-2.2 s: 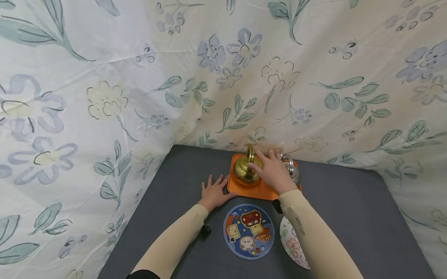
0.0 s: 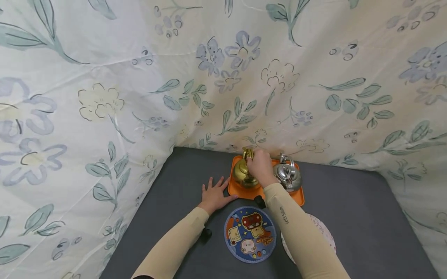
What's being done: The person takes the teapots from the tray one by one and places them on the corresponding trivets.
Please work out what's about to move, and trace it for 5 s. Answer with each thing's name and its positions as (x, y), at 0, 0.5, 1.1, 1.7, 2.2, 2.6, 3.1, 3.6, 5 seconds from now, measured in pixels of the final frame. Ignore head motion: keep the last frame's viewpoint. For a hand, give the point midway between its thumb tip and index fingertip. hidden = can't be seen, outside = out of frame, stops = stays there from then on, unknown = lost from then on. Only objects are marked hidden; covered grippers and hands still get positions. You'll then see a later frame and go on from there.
gold teapot: (247, 172) (246, 172) (247, 175) (253, 176) (254, 183) (254, 186) (257, 195) (258, 199) (261, 210)
right hand: (251, 158) (251, 157) (252, 159) (257, 158) (259, 165) (260, 167) (263, 177) (264, 182) (266, 193)

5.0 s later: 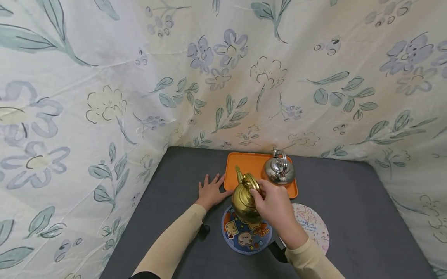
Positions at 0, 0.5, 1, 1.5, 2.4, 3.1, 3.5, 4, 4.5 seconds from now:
gold teapot: (249, 201) (247, 205) (247, 209) (247, 209) (246, 214) (245, 216) (246, 217) (246, 218) (246, 222)
right hand: (254, 187) (251, 191) (251, 195) (251, 196) (249, 202) (248, 206) (248, 206) (249, 207) (248, 213)

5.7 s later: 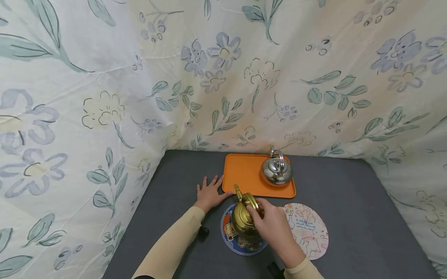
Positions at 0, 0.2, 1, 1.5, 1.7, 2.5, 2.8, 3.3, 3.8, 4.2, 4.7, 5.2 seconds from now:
right hand: (252, 205) (256, 198) (272, 168) (280, 164) (280, 163) (280, 166) (281, 166) stops

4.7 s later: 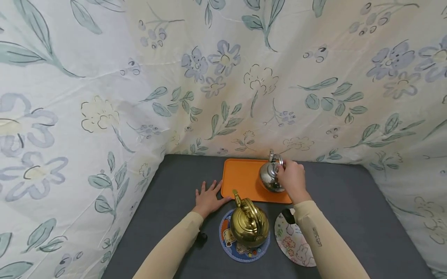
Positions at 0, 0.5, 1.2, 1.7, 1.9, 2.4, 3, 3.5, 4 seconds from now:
silver teapot: (273, 176) (273, 178) (275, 181) (278, 185) (279, 187) (282, 193) (286, 197) (289, 202) (291, 208)
right hand: (282, 167) (281, 167) (285, 169) (287, 175) (288, 177) (292, 183) (297, 188) (300, 193) (303, 200)

